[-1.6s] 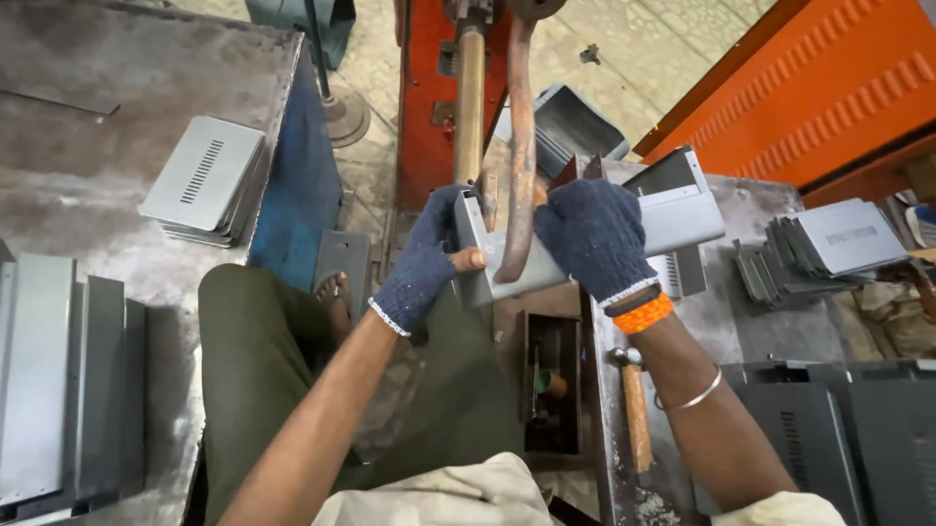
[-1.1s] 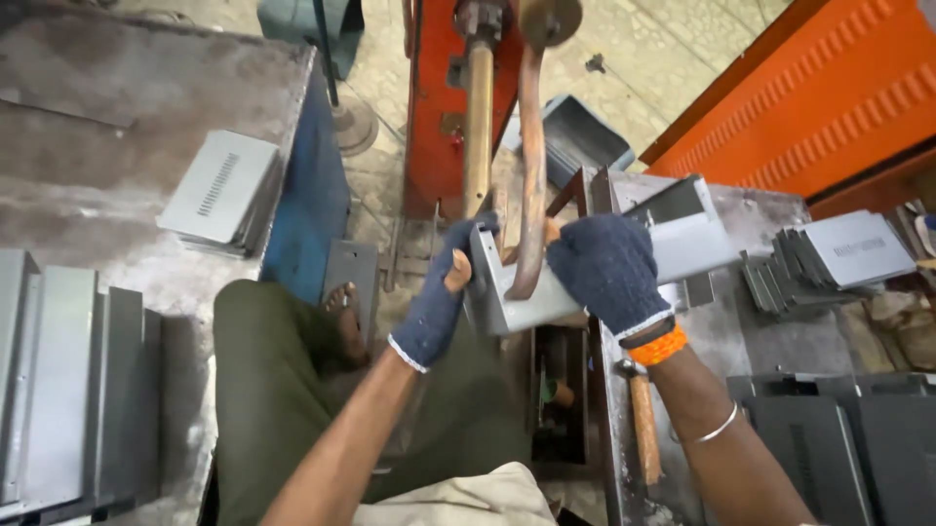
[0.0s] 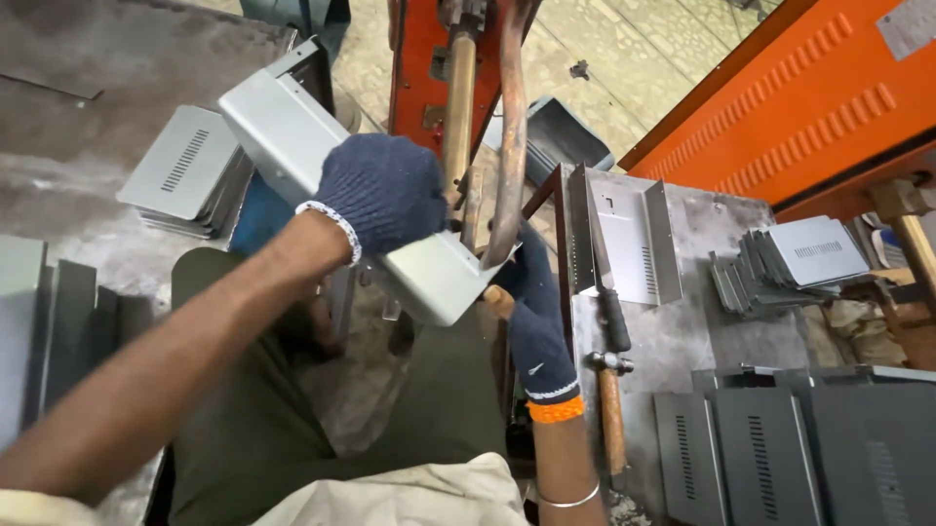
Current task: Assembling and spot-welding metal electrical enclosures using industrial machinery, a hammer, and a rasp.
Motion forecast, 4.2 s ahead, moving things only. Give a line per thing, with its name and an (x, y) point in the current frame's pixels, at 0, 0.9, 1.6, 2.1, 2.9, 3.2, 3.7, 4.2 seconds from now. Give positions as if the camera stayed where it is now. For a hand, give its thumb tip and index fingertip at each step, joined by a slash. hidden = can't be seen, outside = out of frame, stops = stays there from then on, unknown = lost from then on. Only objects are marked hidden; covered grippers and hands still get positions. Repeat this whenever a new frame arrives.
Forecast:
grey metal enclosure with end panels: (358, 197) (353, 186) (362, 177) (383, 177) (358, 347) (376, 372) (403, 382) (431, 378)
ball-peen hammer with wooden handle: (611, 409) (611, 409) (611, 409) (611, 409) (620, 421) (609, 409) (570, 462) (611, 429)
left hand: (441, 205)/(414, 215) (440, 196)/(415, 196) (439, 196)/(418, 196) (455, 182)/(436, 176) (433, 293)/(392, 314) (445, 299)/(406, 330) (455, 308)/(429, 336) (477, 315)/(445, 347)
right hand: (485, 286)/(507, 218) (482, 276)/(505, 217) (519, 246)/(518, 209) (541, 230)/(515, 213) (597, 372)/(627, 354) (606, 397)/(612, 394) (577, 458)/(582, 422) (608, 435)/(616, 406)

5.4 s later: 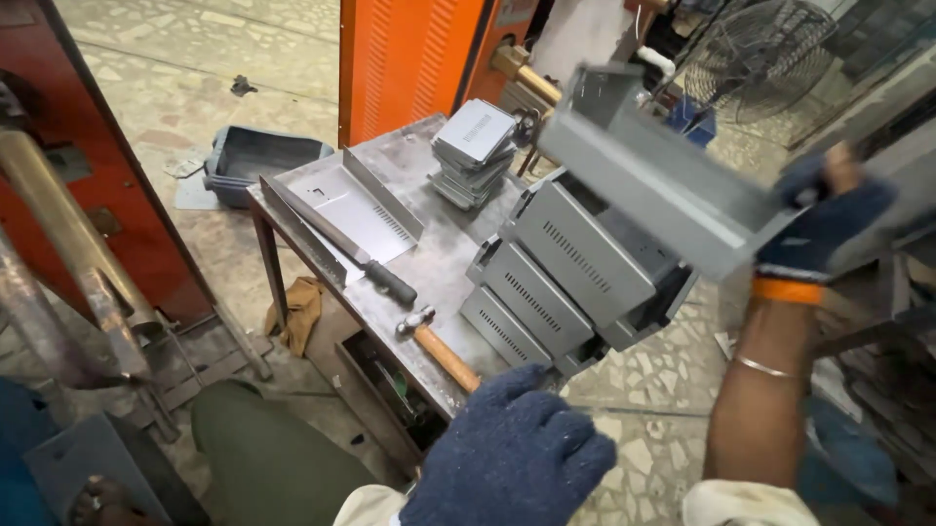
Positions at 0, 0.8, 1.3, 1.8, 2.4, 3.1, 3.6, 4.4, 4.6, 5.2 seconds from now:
grey metal enclosure with end panels: (665, 175) (553, 218) stops
long flat rasp with black handle: (344, 245) (349, 244) (339, 230) (185, 410) (182, 398) (193, 431) (165, 411) (174, 399) (179, 369) (347, 243)
left hand: (584, 469)/(595, 451) (448, 405)/(437, 404) outside outside outside/(21, 292) outside/(20, 308) outside/(43, 309) outside/(22, 299) outside (103, 411)/(119, 398)
right hand: (880, 263)/(844, 283) (375, 269)/(377, 244) (348, 275)/(339, 267) outside (98, 508)/outside outside (105, 525)/outside (113, 512)/outside (120, 453)/(122, 479) (351, 267)/(359, 263)

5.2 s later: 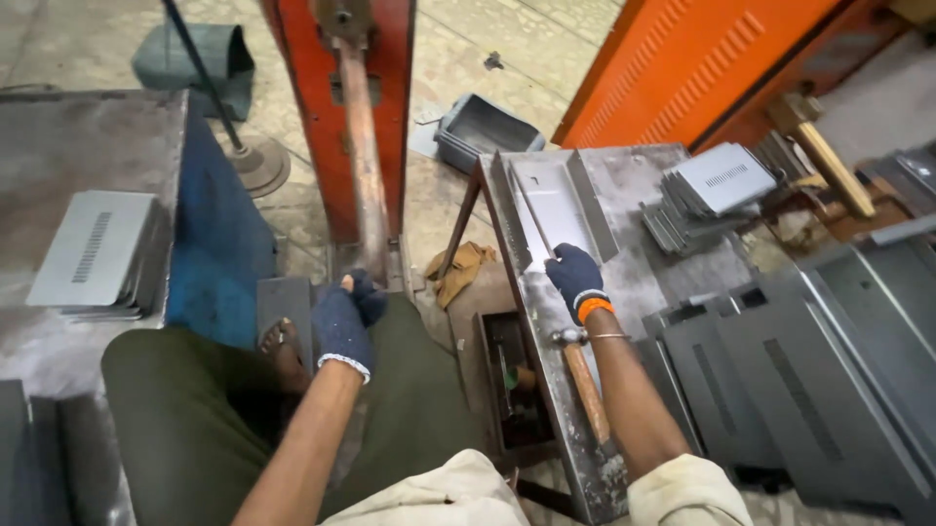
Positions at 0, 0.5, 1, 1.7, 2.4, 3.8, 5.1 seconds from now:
grey metal enclosure body with holes: outside outside outside outside outside (448, 241) (378, 261)
small vented metal end plate: (92, 247) (92, 247) (92, 247) (92, 247) (41, 186) (260, 332) (334, 309)
long flat rasp with black handle: (544, 238) hidden hidden hidden hidden hidden (468, 307)
left hand: (346, 277)/(358, 274) (15, 300)/outside outside outside outside (269, 332)/(297, 305) (302, 289)/(351, 300)
right hand: (550, 261)/(556, 261) (454, 341)/(461, 322) (117, 463)/(106, 440) (35, 321)/(50, 247) (171, 264)/(226, 236) (480, 293)/(475, 260) (393, 365)/(406, 328)

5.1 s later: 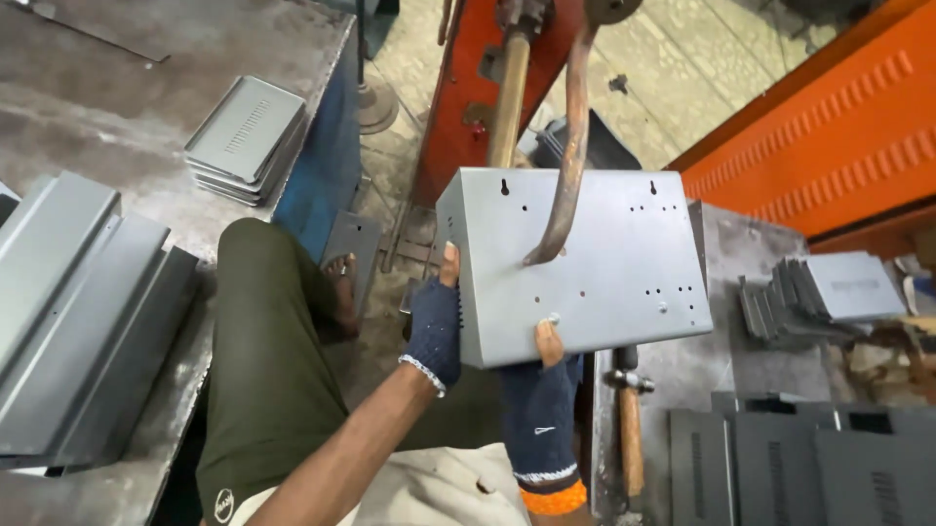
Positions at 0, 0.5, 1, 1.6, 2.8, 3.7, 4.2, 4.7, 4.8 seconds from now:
grey metal enclosure body with holes: (578, 263) (603, 229) (615, 203) (614, 202) (619, 239) (624, 232) (614, 227) (616, 201) (616, 198)
small vented metal end plate: (456, 278) (489, 243) (497, 218) (495, 219) (564, 332) (566, 332) (563, 318) (591, 317) (595, 315)
left hand: (449, 251)/(479, 277) (526, 343)/(463, 222) (532, 312)/(480, 196) (520, 315)/(477, 200) (507, 251)/(529, 240) (503, 248)/(532, 242) (505, 244)/(528, 237) (535, 296)/(537, 241) (539, 297)/(542, 243)
right hand: (509, 356)/(536, 328) (589, 291)/(574, 258) (575, 281)/(572, 265) (586, 272)/(569, 254) (661, 304)/(641, 289) (673, 307)/(651, 291) (671, 293)/(650, 277) (682, 259)/(650, 241) (683, 254)/(648, 236)

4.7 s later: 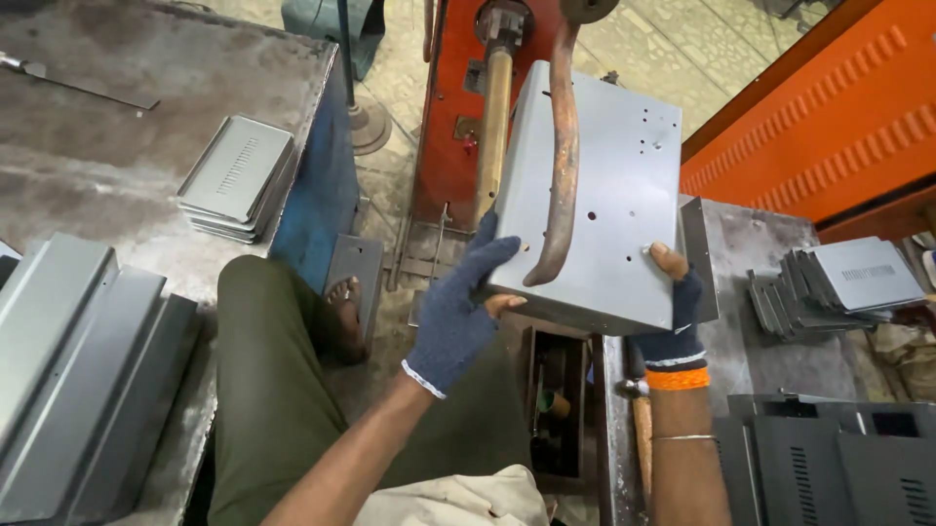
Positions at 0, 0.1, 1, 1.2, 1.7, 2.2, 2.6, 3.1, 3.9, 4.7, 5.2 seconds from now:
grey metal enclosure body with holes: (592, 197) (593, 194) (557, 178) (515, 180) (493, 166) (482, 168) (535, 248) (520, 269) (607, 262) (613, 255) (609, 247)
small vented metal end plate: (578, 316) (581, 313) (539, 299) (515, 296) (455, 288) (434, 272) (484, 307) (470, 312) (490, 278) (493, 280) (492, 267)
left hand: (517, 300)/(514, 245) (523, 300)/(519, 247) (467, 280)/(446, 223) (433, 295)/(419, 234) (387, 269)/(376, 220) (371, 236)/(364, 202) (470, 255)/(428, 223) (465, 257)/(435, 234) (508, 303)/(502, 217) (507, 306)/(498, 229) (508, 279)/(499, 214)
right hand: (664, 250)/(633, 233) (665, 244)/(630, 228) (625, 236)/(585, 208) (591, 245)/(557, 246) (559, 238)/(538, 214) (544, 228)/(530, 209) (587, 314)/(561, 296) (574, 302)/(607, 275) (562, 243)/(578, 260) (560, 248)/(573, 261) (559, 227)/(573, 233)

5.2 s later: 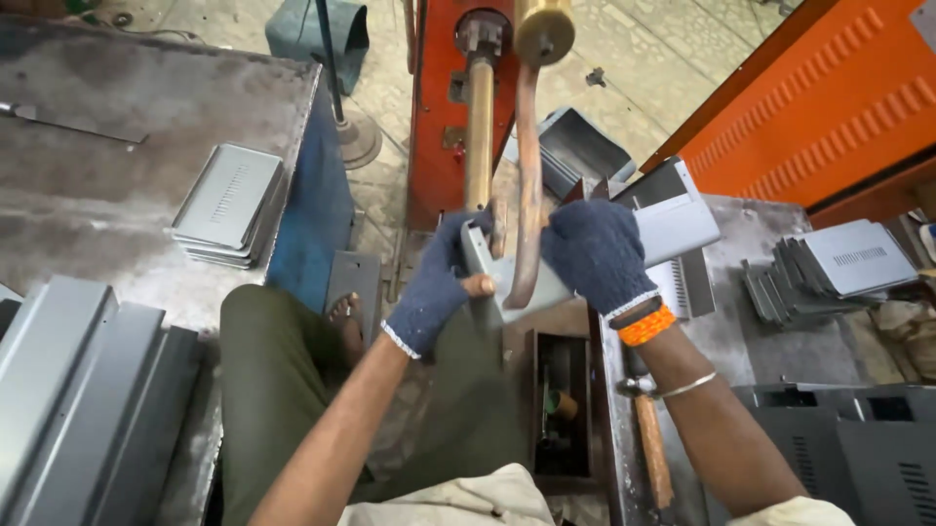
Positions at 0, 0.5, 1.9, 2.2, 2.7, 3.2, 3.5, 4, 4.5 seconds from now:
grey metal enclosure body with holes: (592, 245) (591, 261) (551, 351) (551, 350) (437, 343) (380, 218) (378, 190) (382, 191) (382, 202)
small vented metal end plate: (480, 275) (479, 293) (574, 331) (576, 331) (551, 362) (501, 295) (498, 286) (501, 282) (502, 292)
ball-peen hammer with wooden handle: (649, 438) (649, 438) (581, 524) (538, 505) (665, 447) (664, 414) stops
left hand: (496, 286)/(482, 222) (424, 243)/(478, 234) (468, 327)/(471, 360) (478, 333)/(472, 375) (468, 296)/(448, 326) (462, 213)/(435, 220) (460, 195)/(435, 201) (465, 194)/(443, 192) (465, 199)/(441, 207)
right hand: (542, 229)/(557, 234) (544, 254)/(557, 251) (558, 499)/(589, 482) (519, 475)/(536, 462) (651, 431)/(661, 405) (506, 296)/(522, 225) (501, 278)/(525, 224) (507, 273)/(525, 222) (511, 279)/(527, 224)

